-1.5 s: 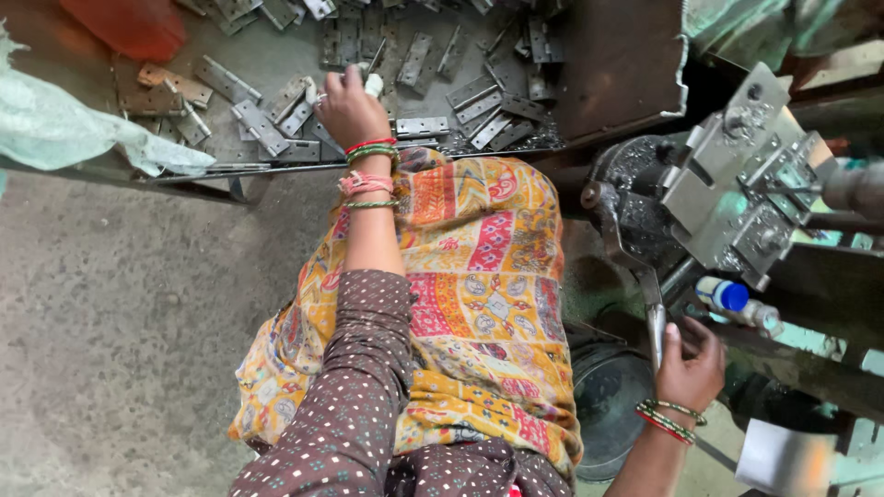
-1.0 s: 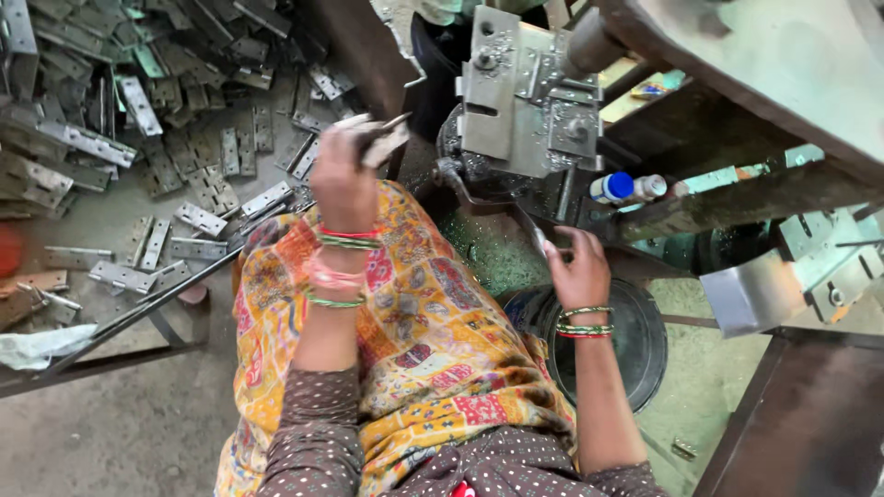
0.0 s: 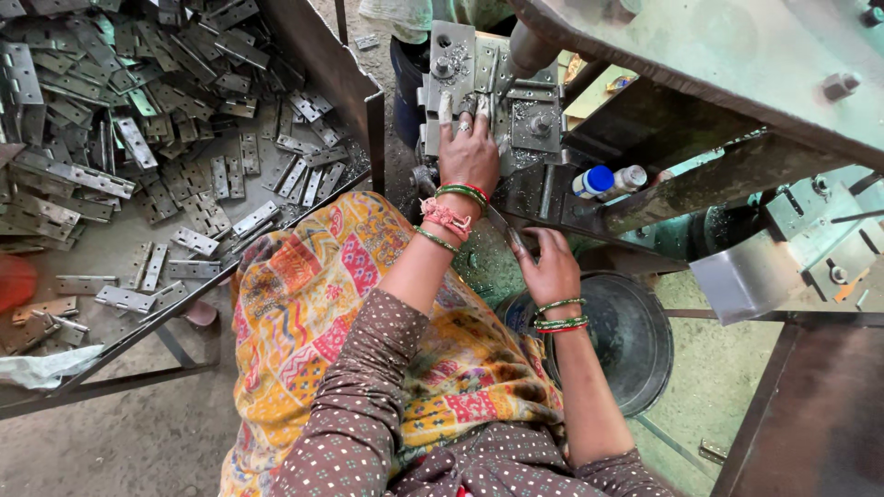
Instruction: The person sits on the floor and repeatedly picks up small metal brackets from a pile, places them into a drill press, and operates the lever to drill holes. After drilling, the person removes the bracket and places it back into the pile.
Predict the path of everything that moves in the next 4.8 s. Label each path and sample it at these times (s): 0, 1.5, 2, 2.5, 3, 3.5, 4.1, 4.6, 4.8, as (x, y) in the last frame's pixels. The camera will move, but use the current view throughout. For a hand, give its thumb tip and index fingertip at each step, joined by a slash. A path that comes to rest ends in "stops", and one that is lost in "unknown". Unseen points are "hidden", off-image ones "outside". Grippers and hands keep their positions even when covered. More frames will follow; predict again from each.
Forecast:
steel hinge bracket: (481, 97) (488, 65) (491, 60) (490, 75) hidden hidden hidden hidden hidden
steel hinge bracket: hidden hidden hidden hidden (501, 156) (491, 102) (505, 142) (495, 126) (491, 118)
left hand: (487, 144)/(482, 139) (490, 125)/(488, 118) (489, 144)/(485, 142) (489, 124)/(487, 126) (498, 187)/(493, 177) (501, 140)/(500, 131) (507, 169)/(493, 154) (486, 159)/(485, 158) (485, 153)/(484, 152)
right hand: (517, 246)/(529, 231) (501, 268)/(525, 258) (498, 277)/(525, 264) (495, 275)/(515, 267) (519, 240)/(535, 226) (520, 244)/(535, 227) (518, 246)/(531, 229) (507, 251)/(525, 234) (499, 259)/(523, 242)

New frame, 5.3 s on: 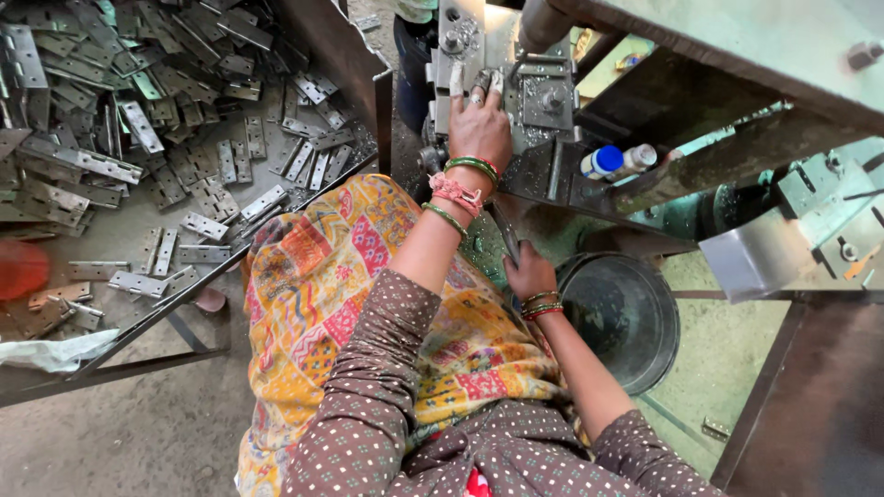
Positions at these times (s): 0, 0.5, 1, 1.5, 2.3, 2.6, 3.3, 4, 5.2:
metal drill press lever: (503, 224) (506, 217) (508, 211) (499, 220) (520, 202) (520, 202) (520, 202) (513, 189) (517, 193)
steel hinge bracket: (500, 86) (501, 67) (501, 64) (497, 58) (498, 4) (498, 4) hidden hidden hidden
steel hinge bracket: hidden hidden hidden hidden hidden hidden hidden (216, 207) (265, 160)
left hand: (497, 129)/(495, 129) (499, 104)/(495, 104) (496, 119)/(493, 124) (498, 119)/(495, 117) (388, 185)/(377, 151) (360, 191)/(346, 167) (345, 197)/(329, 154) (219, 222)/(185, 218) (264, 168)/(234, 150)
right hand: (501, 259)/(518, 254) (505, 254)/(528, 249) (506, 254)/(533, 239) (498, 258)/(518, 246) (564, 75)/(571, 61) (557, 56)/(554, 49) (557, 212)/(554, 186) (549, 216)/(558, 205) (530, 234)/(550, 229)

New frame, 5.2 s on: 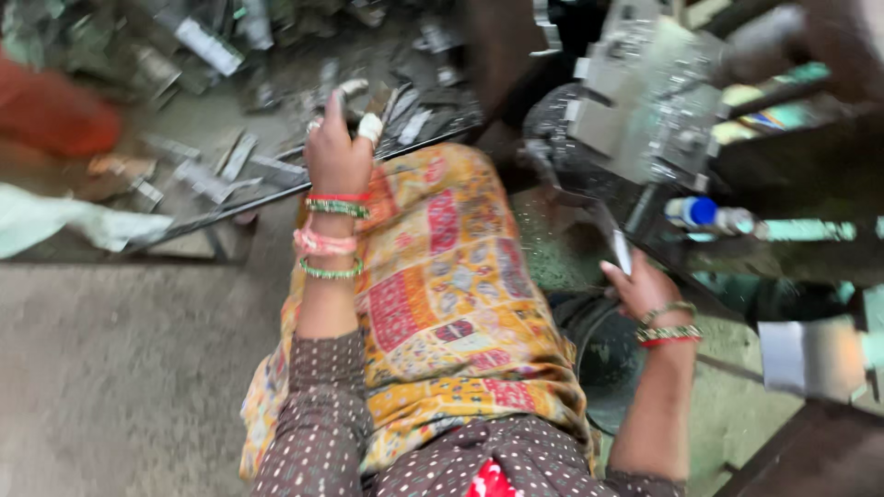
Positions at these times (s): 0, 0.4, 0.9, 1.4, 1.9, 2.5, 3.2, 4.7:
metal drill press lever: (606, 221) (601, 225) (597, 228) (567, 239) (586, 230) (578, 233) (591, 230) (594, 234)
steel hinge bracket: (383, 108) (615, 126) (635, 142) (631, 119) (637, 95) (636, 85) (642, 87) (630, 114)
left hand: (379, 115)/(356, 86) (606, 146)/(618, 98) (615, 171)/(614, 155) (614, 148)/(609, 140) (616, 142)/(608, 142) (616, 125)/(610, 123) (615, 134)/(605, 137) (613, 160)/(608, 149)
right hand: (605, 266)/(624, 267) (591, 262)/(616, 265) (583, 262)/(612, 264) (557, 278)/(576, 270) (569, 272)/(595, 271) (562, 276)/(588, 277) (589, 262)/(607, 259) (585, 263)/(608, 248)

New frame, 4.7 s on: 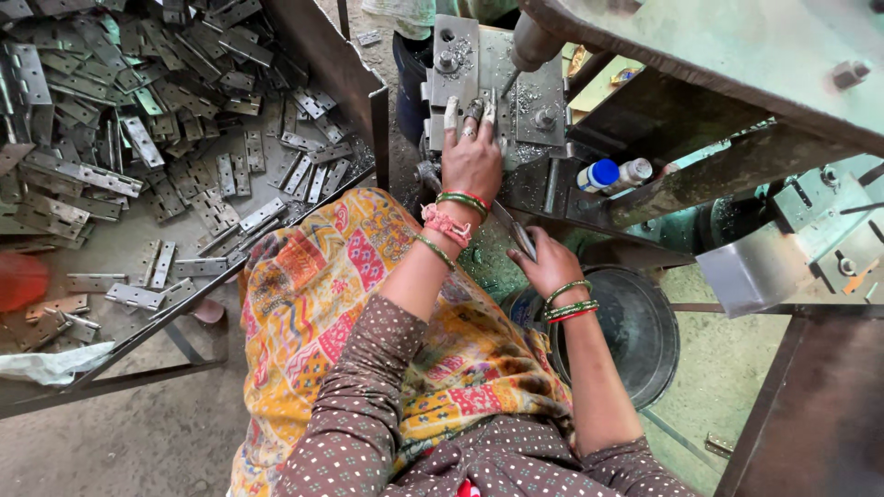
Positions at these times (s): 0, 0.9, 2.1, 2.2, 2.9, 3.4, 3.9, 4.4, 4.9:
steel hinge bracket: (490, 110) (494, 87) (493, 69) (491, 61) hidden hidden hidden hidden hidden
steel hinge bracket: hidden hidden hidden hidden hidden (181, 260) (199, 236) (433, 112) (481, 136)
left hand: (492, 153)/(488, 146) (496, 136)/(493, 136) (491, 111)/(490, 113) (490, 109)/(488, 109) (188, 261)/(166, 254) (183, 273)/(164, 265) (198, 253)/(181, 242) (429, 128)/(425, 95) (504, 177)/(484, 156)
right hand: (509, 251)/(529, 230) (511, 263)/(536, 250) (504, 262)/(521, 258) (503, 263)/(518, 258) (531, 250)/(554, 232) (531, 254)/(551, 237) (517, 254)/(538, 238) (505, 248)/(528, 224) (498, 260)/(528, 230)

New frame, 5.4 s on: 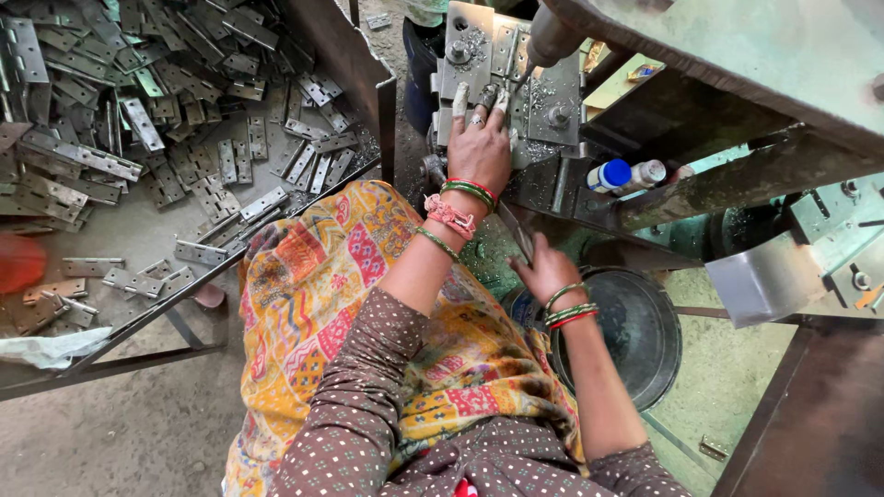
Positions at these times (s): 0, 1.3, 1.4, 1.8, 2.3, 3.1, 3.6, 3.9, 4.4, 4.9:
metal drill press lever: (510, 221) (513, 223) (516, 224) (503, 239) (517, 215) (514, 218) (512, 220) (506, 231) (514, 215) (504, 226)
steel hinge bracket: (503, 108) (503, 79) (506, 71) (507, 74) (509, 124) (508, 143) (506, 107) (508, 98) (505, 76) (502, 80)
left hand: (500, 140)/(498, 129) (497, 129)/(498, 124) (499, 120)/(500, 118) (502, 116)/(501, 118) (509, 173)/(511, 153) (516, 176)/(490, 139) (502, 137)/(498, 129) (501, 132)/(501, 120) (503, 123)/(500, 119) (505, 124)/(499, 125)
right hand: (510, 262)/(535, 242) (510, 266)/(538, 253) (511, 264)/(539, 248) (501, 271)/(520, 259) (534, 233)/(552, 214) (531, 236)/(548, 219) (532, 238)/(545, 222) (503, 267)/(525, 259) (511, 259)/(538, 240) (499, 267)/(524, 252)

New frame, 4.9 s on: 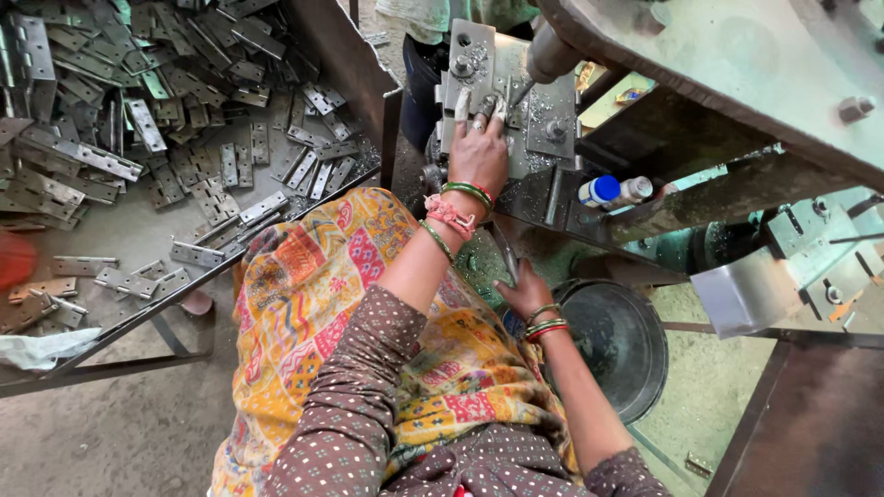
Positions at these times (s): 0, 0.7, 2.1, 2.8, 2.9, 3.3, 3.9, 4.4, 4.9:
metal drill press lever: (501, 242) (511, 253) (519, 217) (516, 229) (515, 231) (521, 231) (539, 257) (521, 238) (517, 236)
steel hinge bracket: hidden hidden (230, 206) (390, 131) (453, 115) (518, 159) (519, 160) (505, 144) (503, 115)
left hand: (504, 144)/(498, 144) (497, 159)/(498, 156) (243, 215)/(213, 210) (376, 168)/(381, 131) (436, 157)/(453, 123) (510, 192)/(504, 147) (529, 275)/(546, 250) (502, 180)/(496, 168) (508, 151)/(498, 140)
right hand: (496, 281)/(520, 268) (502, 285)/(516, 279) (551, 232)/(561, 221) (536, 247)/(541, 238) (533, 250)/(540, 240) (536, 252)/(545, 241) (557, 250)/(551, 240) (544, 243)/(546, 235) (533, 245)/(540, 236)

